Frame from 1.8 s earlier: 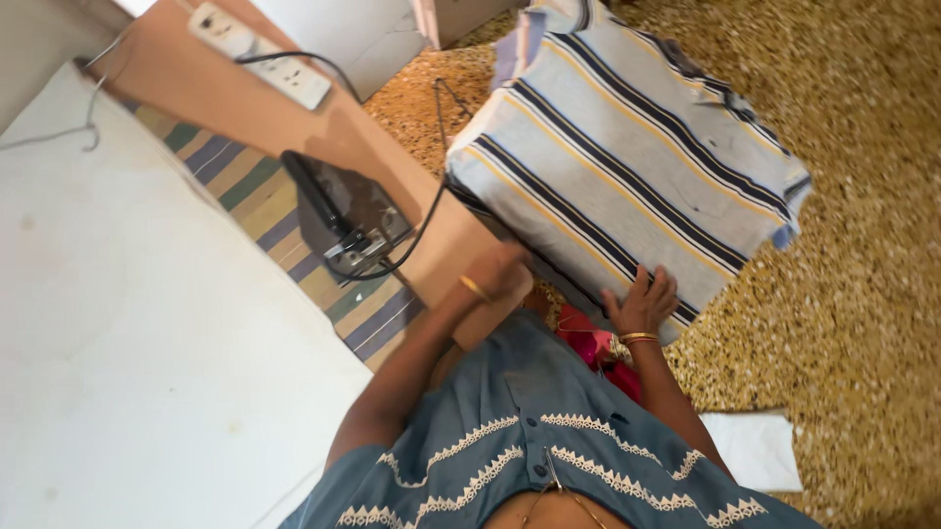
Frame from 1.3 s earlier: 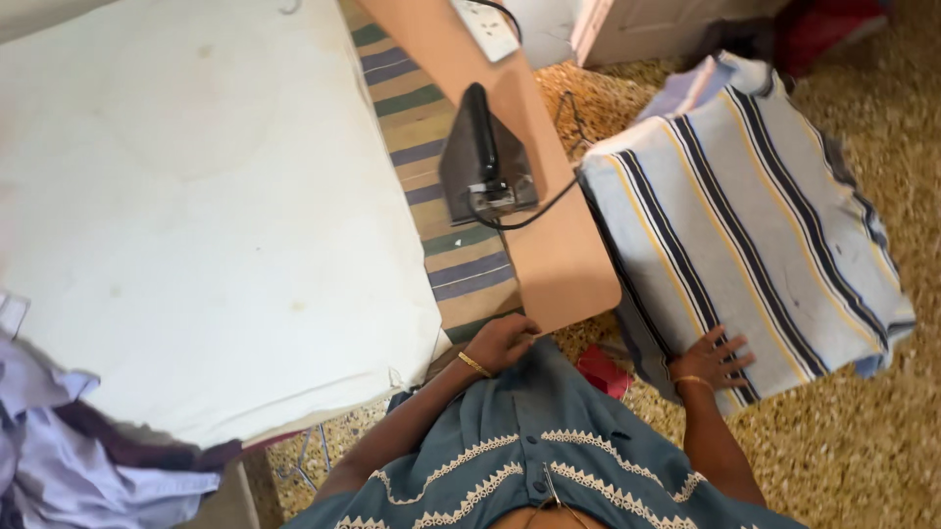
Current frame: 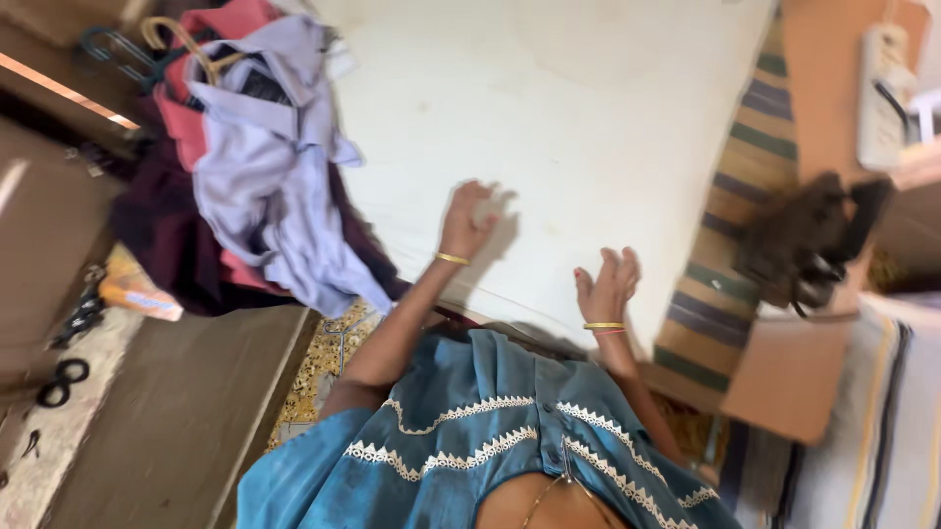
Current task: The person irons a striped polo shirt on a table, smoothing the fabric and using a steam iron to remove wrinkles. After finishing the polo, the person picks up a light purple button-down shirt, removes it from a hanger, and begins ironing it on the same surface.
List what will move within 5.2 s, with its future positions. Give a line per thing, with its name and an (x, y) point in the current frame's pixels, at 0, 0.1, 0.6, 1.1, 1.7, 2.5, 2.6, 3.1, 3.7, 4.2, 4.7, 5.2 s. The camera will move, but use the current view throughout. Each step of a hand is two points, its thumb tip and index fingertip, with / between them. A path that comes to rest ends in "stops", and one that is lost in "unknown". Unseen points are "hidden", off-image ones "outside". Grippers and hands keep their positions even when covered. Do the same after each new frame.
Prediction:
light purple button-down shirt: (272, 169) (272, 169) (319, 161) (381, 110) (633, 170) (536, 221) (533, 221) (531, 216) (528, 232) (524, 229) (533, 235) (508, 230)
beige plastic hanger: (210, 71) (210, 71) (210, 71) (447, 6) (544, 87) (608, 140) (604, 147) (629, 143) (609, 183) (570, 197) (542, 236) (507, 194)
left hand: (489, 215)/(490, 191) (419, 174)/(412, 153) (285, 147)/(260, 136) (343, 138)/(344, 106) outside (459, 110)/(469, 88) (467, 112)/(472, 85) (530, 251)/(539, 237) (522, 177)/(522, 155) (522, 181)/(525, 169) (512, 228)/(505, 228) (462, 142)/(461, 142)
right hand: (579, 271)/(605, 250) (557, 267)/(581, 245) (560, 265)/(579, 244) (582, 242)/(612, 216) (828, 171)/(923, 151) (595, 172)/(606, 150) (593, 174)/(608, 153) (646, 162)/(653, 154) (620, 193)/(619, 192) (621, 180)/(627, 183) (624, 166)/(628, 167) (593, 173)/(605, 157)

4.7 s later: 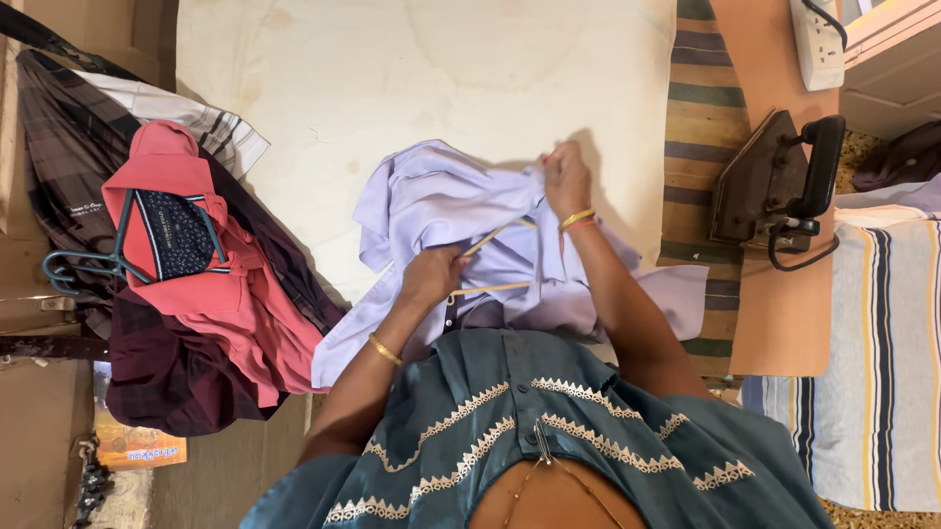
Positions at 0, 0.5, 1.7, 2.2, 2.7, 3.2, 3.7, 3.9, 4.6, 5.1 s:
light purple button-down shirt: (493, 250) (466, 257) (476, 264) (481, 265) (491, 260) (469, 257) (482, 246) (484, 241) (498, 192) (547, 67)
beige plastic hanger: (500, 257) (450, 236) (478, 250) (489, 262) (502, 264) (186, 238) (139, 336) stops
left hand: (469, 258)/(463, 258) (385, 202)/(384, 202) (439, 207)/(430, 205) (455, 223)/(445, 223) (471, 235)/(446, 223) (184, 335)/(191, 335) (276, 246)/(233, 230) (379, 202)/(366, 179) outside (422, 135)/(414, 127)
right hand: (551, 154)/(556, 154) (524, 174)/(530, 155) (545, 219)/(551, 202) (558, 167)/(552, 157) (563, 145)/(574, 114) (546, 228)/(559, 218) (562, 211)/(573, 206) (581, 225)/(579, 228) (732, 110)/(743, 94) (590, 146)/(594, 133)

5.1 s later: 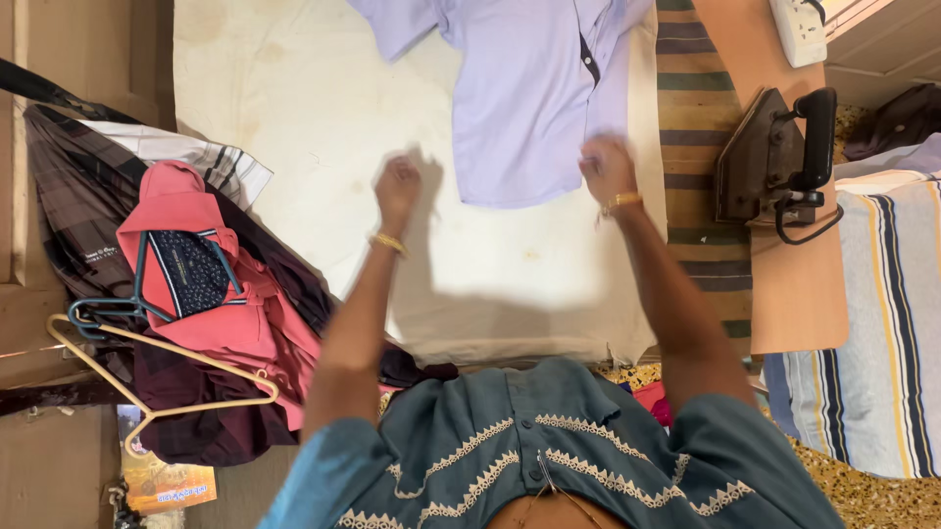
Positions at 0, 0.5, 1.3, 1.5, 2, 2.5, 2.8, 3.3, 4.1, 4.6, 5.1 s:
light purple button-down shirt: (532, 88) (541, 89) (530, 134) (527, 171) (522, 175) (523, 171) (528, 178) (527, 187) (527, 181) (537, 167) (538, 137)
left hand: (415, 166)/(406, 159) (470, 182)/(460, 178) (352, 263)/(349, 243) (363, 310)/(375, 287) (516, 328)/(524, 289) (512, 331)/(518, 294) (510, 313)/(517, 286) (528, 328)/(527, 286) (504, 272)/(511, 265) (532, 64)/(545, 34) (549, 13)/(550, 3)
right hand: (583, 161)/(585, 149) (611, 178)/(624, 175) (638, 288)/(628, 281) (629, 327)/(619, 320) (530, 317)/(534, 277) (617, 256)/(626, 257) (584, 285)/(596, 282) (560, 330)/(555, 322) (534, 340)/(540, 328) (516, 250)/(519, 244) (508, 259)/(500, 244)

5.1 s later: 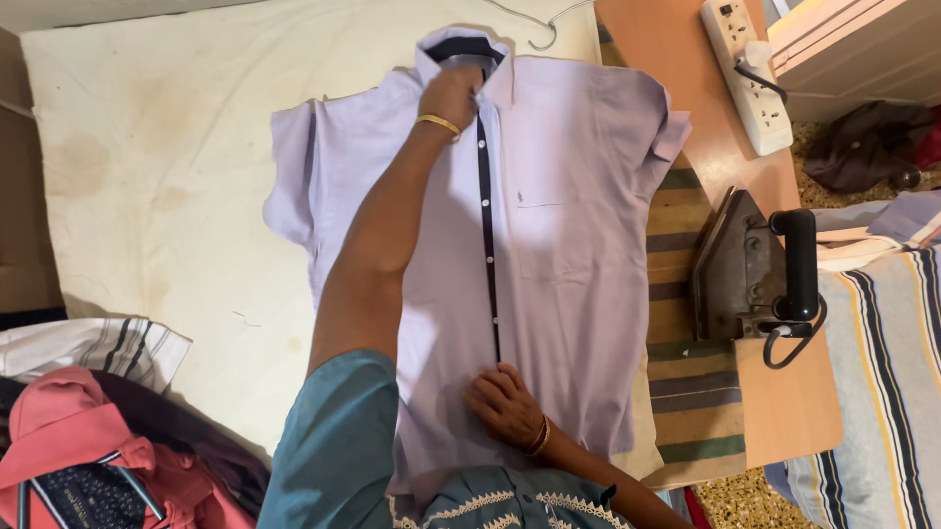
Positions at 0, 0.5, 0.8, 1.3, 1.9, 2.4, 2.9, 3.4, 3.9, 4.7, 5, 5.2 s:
light purple button-down shirt: (485, 257) (479, 248) (487, 257) (487, 270) (493, 301) (494, 317) (498, 311) (494, 314) (482, 330) (482, 339) (478, 325) (487, 313)
left hand: (472, 107)/(470, 98) (457, 125)/(437, 90) (503, 190)/(479, 179) (474, 183)/(456, 147) (478, 477)/(498, 461) (529, 498)/(542, 493) (521, 500)/(534, 495) (528, 524)/(544, 509) (387, 493)/(353, 486) outside/(342, 510) outside/(338, 519) (352, 464)/(331, 463)
right hand: (478, 403)/(465, 391) (463, 395)/(468, 354) (466, 397)/(472, 357) (472, 423)/(467, 378) (652, 424)/(667, 416) (626, 425)/(643, 428) (659, 434)/(671, 440) (658, 416)/(675, 419) (653, 431)/(661, 416) outside/(489, 509) (488, 513)/(484, 503) (458, 427)/(455, 421)

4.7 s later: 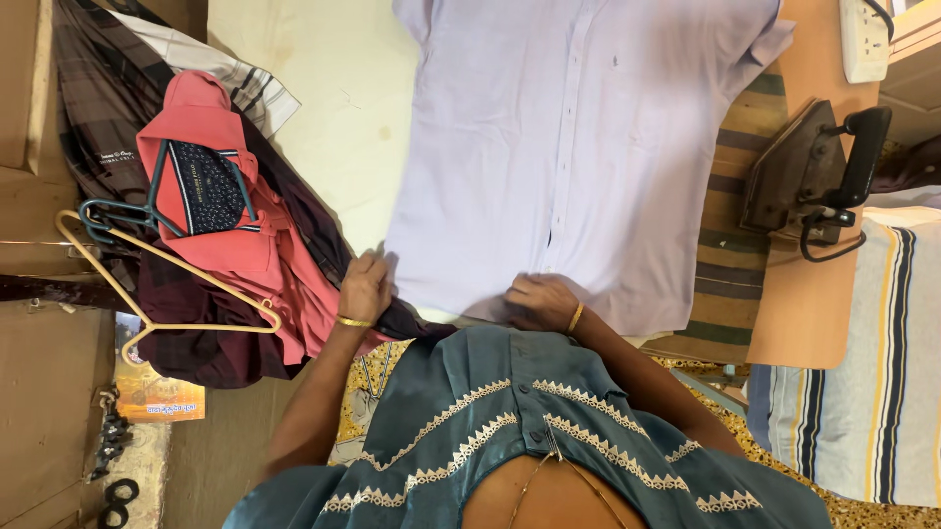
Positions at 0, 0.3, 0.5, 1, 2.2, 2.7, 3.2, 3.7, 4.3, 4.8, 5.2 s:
light purple button-down shirt: (559, 147) (558, 137) (570, 129) (573, 103) (565, 111) (567, 101) (577, 94) (572, 102) (574, 68) (569, 76) (569, 78)
left hand: (387, 278)/(392, 255) (392, 278)/(384, 265) (412, 219)/(391, 221) (423, 98)/(416, 94) outside outside outside outside outside outside outside
right hand: (512, 320)/(511, 298) (506, 306)/(505, 298) (511, 217)/(511, 208) (523, 116)/(536, 85) (513, 63)/(530, 30) (515, 55)/(533, 22) (513, 52)/(532, 16) (515, 54)/(533, 18) (563, 26)/(570, 3) outside outside

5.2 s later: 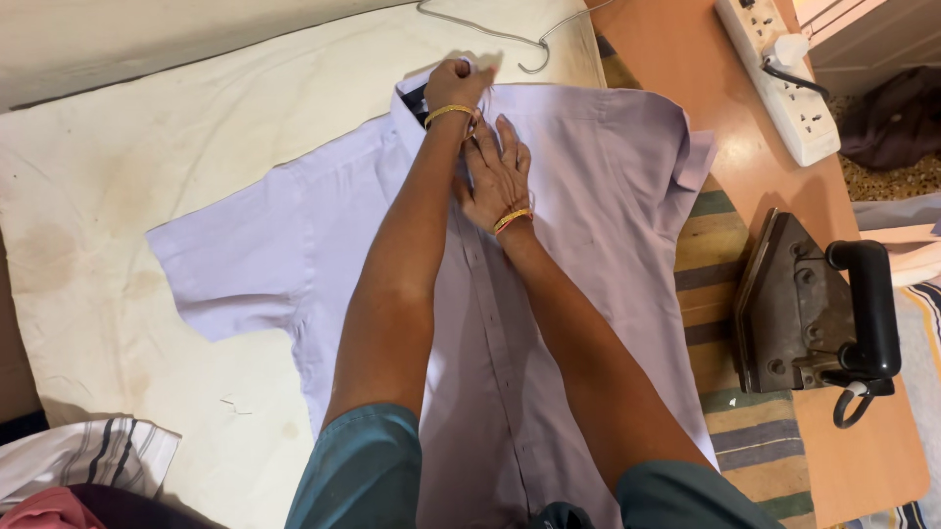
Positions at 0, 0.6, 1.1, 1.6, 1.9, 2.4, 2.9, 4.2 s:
left hand: (489, 77)/(473, 77) (486, 116)/(454, 63) (522, 170)/(512, 126) (527, 175)/(514, 129) (589, 301)/(576, 255) (592, 315)/(578, 269) stops
right hand: (459, 185)/(468, 136) (470, 186)/(486, 129) (580, 102)/(593, 94) (634, 122)/(657, 94) (683, 194)/(716, 133) (716, 143)/(714, 140) (733, 133)/(764, 129) (678, 178)/(692, 156)

